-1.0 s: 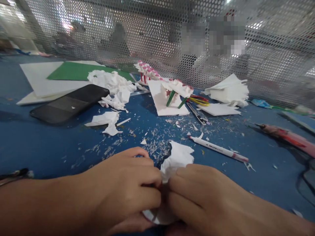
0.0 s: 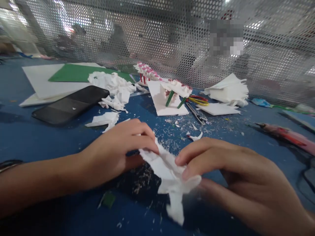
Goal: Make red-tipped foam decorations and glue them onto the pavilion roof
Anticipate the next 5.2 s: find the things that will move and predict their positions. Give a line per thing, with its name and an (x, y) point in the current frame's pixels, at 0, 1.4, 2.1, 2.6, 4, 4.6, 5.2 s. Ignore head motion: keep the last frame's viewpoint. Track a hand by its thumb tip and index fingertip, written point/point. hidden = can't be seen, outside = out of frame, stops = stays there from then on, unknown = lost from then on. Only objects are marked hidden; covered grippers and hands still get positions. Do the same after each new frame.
torn white tissue paper sheet: (167, 172) (158, 150) (161, 150) (160, 149) (160, 152) stops
left hand: (147, 145)/(156, 155) (154, 170)/(164, 174) (157, 173)/(160, 176) (156, 167)/(153, 178) (155, 173)/(152, 184) (148, 171)/(148, 179) (140, 169)/(136, 183)
right hand: (185, 182)/(183, 188) (167, 167)/(169, 173) (172, 177)/(168, 177) (170, 173)/(169, 174) (168, 177)/(172, 182) (171, 174)/(169, 180) (170, 181)/(158, 181)

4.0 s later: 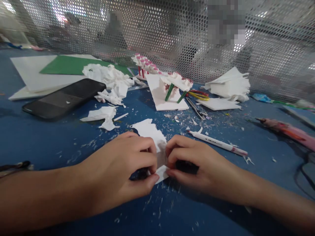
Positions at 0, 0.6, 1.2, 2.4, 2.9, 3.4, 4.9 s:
left hand: (153, 169)/(151, 180) (147, 167)/(146, 175) (138, 165)/(134, 179) (156, 181)/(156, 178) (159, 172)/(156, 181) (149, 172)/(149, 178) (150, 169)/(149, 178)
right hand: (167, 172)/(171, 177) (170, 170)/(168, 176) (169, 176)/(157, 177) (168, 176)/(164, 178) (167, 173)/(166, 176) (171, 169)/(169, 173) (171, 168)/(169, 172)

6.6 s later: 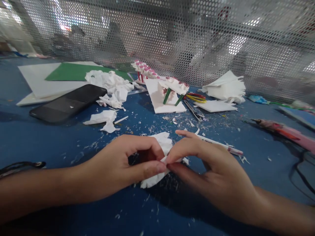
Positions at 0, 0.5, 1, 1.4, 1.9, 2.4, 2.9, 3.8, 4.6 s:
torn white tissue paper sheet: (163, 159) (162, 168) (162, 169) (161, 168) (163, 171) (164, 164) (165, 166) (157, 172) (160, 171)
left hand: (165, 166)/(156, 174) (162, 157)/(159, 164) (162, 158)/(157, 168) (161, 159)/(156, 169) (162, 163)/(158, 172) (162, 166)/(160, 172) (161, 165)/(161, 172) (160, 160)/(162, 168) (163, 160)/(163, 166)
right hand: (167, 161)/(166, 166) (176, 157)/(168, 168) (168, 168)/(163, 163) (167, 169)/(161, 165) (168, 164)/(165, 173) (166, 163)/(168, 171) (170, 162)/(172, 170) (163, 168)/(163, 170) (167, 164)/(166, 168)

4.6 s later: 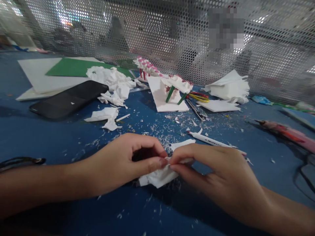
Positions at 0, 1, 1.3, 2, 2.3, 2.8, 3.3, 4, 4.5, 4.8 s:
torn white tissue paper sheet: (164, 172) (168, 163) (168, 166) (167, 160) (164, 166) (161, 169) (162, 170) (170, 180) (170, 179) (169, 176)
left hand: (167, 161)/(166, 167) (163, 159)/(163, 166) (165, 160)/(164, 168) (164, 154)/(162, 157) (165, 156)/(165, 160) (166, 160)/(165, 162) (167, 162)/(165, 163) (165, 163)/(166, 165) (166, 162)/(165, 166) (167, 162)/(166, 165)
right hand: (171, 164)/(171, 169) (173, 158)/(174, 165) (175, 159)/(181, 167) (177, 152)/(172, 153) (174, 164)/(169, 169) (174, 167)/(168, 167) (171, 170)/(166, 173) (172, 172)/(164, 176) (174, 174)/(169, 170) (171, 167)/(170, 170)

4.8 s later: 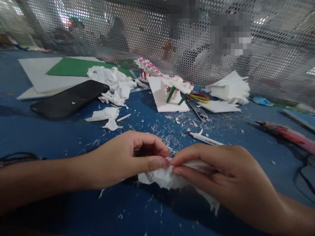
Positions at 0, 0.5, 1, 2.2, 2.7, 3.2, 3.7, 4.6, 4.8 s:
torn white tissue paper sheet: (170, 177) (167, 175) (168, 170) (168, 175) (169, 170) (173, 167) (173, 170) (171, 177) (174, 172)
left hand: (168, 162)/(167, 166) (169, 164)/(167, 168) (169, 169)/(165, 170) (171, 167)/(168, 167) (166, 155)/(165, 157) (171, 167)/(171, 165) (163, 152)/(171, 154) (168, 152)/(171, 151) (167, 160)/(169, 166)
right hand: (172, 167)/(171, 170) (171, 162)/(174, 167) (173, 161)/(171, 170) (174, 167)/(178, 173) (175, 162)/(178, 173) (175, 163)/(178, 172) (175, 161)/(174, 167) (175, 159)/(178, 169) (177, 155)/(178, 163)

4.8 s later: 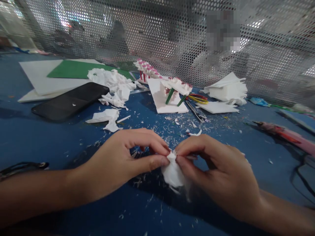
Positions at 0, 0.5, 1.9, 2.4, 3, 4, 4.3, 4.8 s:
torn white tissue paper sheet: (173, 172) (171, 170) (170, 175) (176, 165) (174, 172) (190, 144) (183, 144) (187, 147)
left hand: (167, 160)/(169, 166) (169, 160)/(170, 158) (168, 162)/(171, 167) (173, 169)/(189, 159) (175, 174)/(172, 161) (191, 132)/(194, 129) (185, 136)/(190, 135) (181, 135)/(178, 135)
right hand: (176, 155)/(177, 163) (175, 159)/(178, 173) (175, 178)/(174, 185) (179, 162)/(188, 177) (175, 175)/(182, 190) (196, 134)/(197, 139) (189, 135)/(188, 138) (188, 135)/(188, 127)

